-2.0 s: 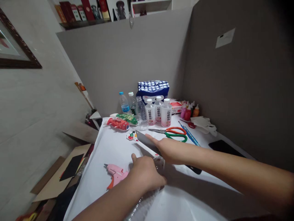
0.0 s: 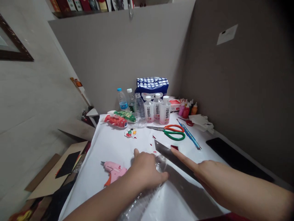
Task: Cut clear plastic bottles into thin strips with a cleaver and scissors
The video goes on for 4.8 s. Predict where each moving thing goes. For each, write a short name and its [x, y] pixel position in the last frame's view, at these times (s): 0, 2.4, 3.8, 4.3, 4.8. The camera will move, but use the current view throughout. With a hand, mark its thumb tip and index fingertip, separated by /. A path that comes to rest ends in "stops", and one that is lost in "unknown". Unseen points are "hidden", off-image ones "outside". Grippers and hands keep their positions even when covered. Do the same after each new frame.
steel cleaver with black handle: [179, 161] [177, 159] [178, 161] [174, 158] [155, 150]
clear plastic bottle: [142, 198] [145, 193] [142, 194] stops
left hand: [169, 172]/[157, 169] [166, 171]/[155, 166] [164, 166]/[156, 167] [169, 174]/[157, 167] [165, 172]/[157, 168]
right hand: [212, 186]/[173, 149] [213, 182]/[170, 149] [211, 189]/[171, 150] [209, 184]/[169, 148] [175, 166]/[148, 139]

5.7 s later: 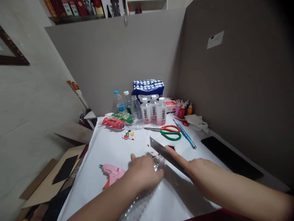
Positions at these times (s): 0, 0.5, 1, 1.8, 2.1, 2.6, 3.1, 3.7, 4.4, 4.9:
steel cleaver with black handle: [173, 157] [171, 158] [151, 150] [166, 153] [185, 168] [169, 156] [149, 148] [177, 163] [156, 149] [152, 146]
right hand: [200, 182]/[169, 148] [206, 185]/[168, 150] [169, 163]/[144, 140] [187, 170]/[161, 141] [222, 198]/[179, 154] [195, 178]/[164, 146] [164, 162]/[140, 138] [208, 194]/[172, 151] [171, 161]/[148, 138] [164, 158]/[144, 136]

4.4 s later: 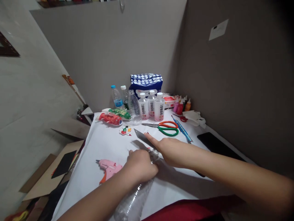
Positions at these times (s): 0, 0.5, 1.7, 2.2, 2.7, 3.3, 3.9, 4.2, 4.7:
steel cleaver with black handle: [153, 144] [148, 142] [153, 145] [155, 145] [152, 143] [149, 140] [159, 120] [167, 114] hidden
clear plastic bottle: [138, 189] [138, 188] [139, 189] [138, 190] [140, 189] [139, 189] [134, 180] [128, 178] [115, 167]
left hand: [154, 165]/[149, 165] [157, 163]/[154, 162] [160, 167]/[152, 164] [159, 166]/[153, 164] [162, 167]/[154, 161] [158, 167]/[153, 163] [154, 155]/[146, 148] [147, 158]/[141, 146] [133, 142]/[126, 136]
right hand: [167, 156]/[145, 134] [160, 153]/[141, 132] [168, 160]/[145, 135] [177, 164]/[151, 135] unknown

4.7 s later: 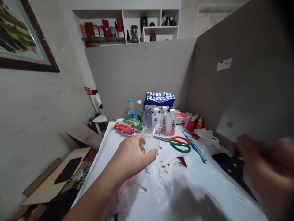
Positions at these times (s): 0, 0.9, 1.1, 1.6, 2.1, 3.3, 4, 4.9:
clear plastic bottle: [137, 171] [157, 177] [158, 189] [170, 201] [155, 183] [163, 186] [148, 174] [147, 177]
scissors with red and green handles: [173, 142] [173, 142] [173, 142] [173, 142] [173, 142] [200, 143] hidden [198, 176]
left hand: [154, 149]/[145, 144] [181, 181]/[169, 164] [185, 206]/[168, 177] outside/[172, 189] [169, 176]/[168, 170] [183, 173]/[188, 174] [161, 150]/[163, 148] [164, 155]/[166, 152]

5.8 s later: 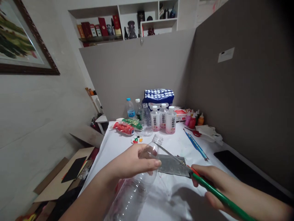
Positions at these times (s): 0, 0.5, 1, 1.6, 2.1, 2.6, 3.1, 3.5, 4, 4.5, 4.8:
scissors with red and green handles: [193, 174] [195, 173] [193, 170] [191, 171] [189, 167] [188, 163] [187, 169] [188, 168] [189, 165] [186, 161] [186, 158]
left hand: [162, 163]/[160, 160] [163, 168]/[159, 162] [164, 168]/[156, 160] [158, 177]/[153, 169] [160, 170]/[154, 159] [162, 168]/[154, 153] [153, 178]/[157, 151] [156, 179]/[159, 158] [153, 179]/[157, 164] [151, 175]/[156, 159] [155, 169]/[156, 154]
right hand: [200, 197]/[195, 190] [207, 199]/[199, 189] [188, 178]/[196, 183] [192, 191]/[192, 180] [182, 176]/[194, 179] [180, 173]/[194, 175] [181, 178]/[191, 178] [187, 184]/[190, 178] [186, 179]/[195, 174] [180, 168]/[193, 172] [181, 166]/[196, 169]

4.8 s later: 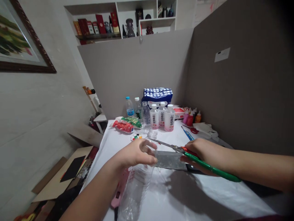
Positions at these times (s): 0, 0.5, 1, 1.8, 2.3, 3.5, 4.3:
clear plastic bottle: [139, 177] [138, 177] [138, 178] [134, 179] [132, 178] [133, 176] [136, 170]
scissors with red and green handles: [185, 152] [185, 151] [185, 155] [183, 151] [181, 152] [182, 151] [181, 145]
left hand: [156, 162]/[157, 149] [155, 162]/[155, 149] [152, 163]/[154, 151] [151, 163]/[152, 158] [150, 162]/[150, 158] [151, 153]/[150, 145] [152, 151]/[149, 142]
right hand: [180, 160]/[195, 162] [182, 164]/[194, 161] [186, 171]/[191, 167] [178, 162]/[190, 159] [176, 159]/[192, 162] [173, 158]/[191, 163] [176, 156]/[193, 155]

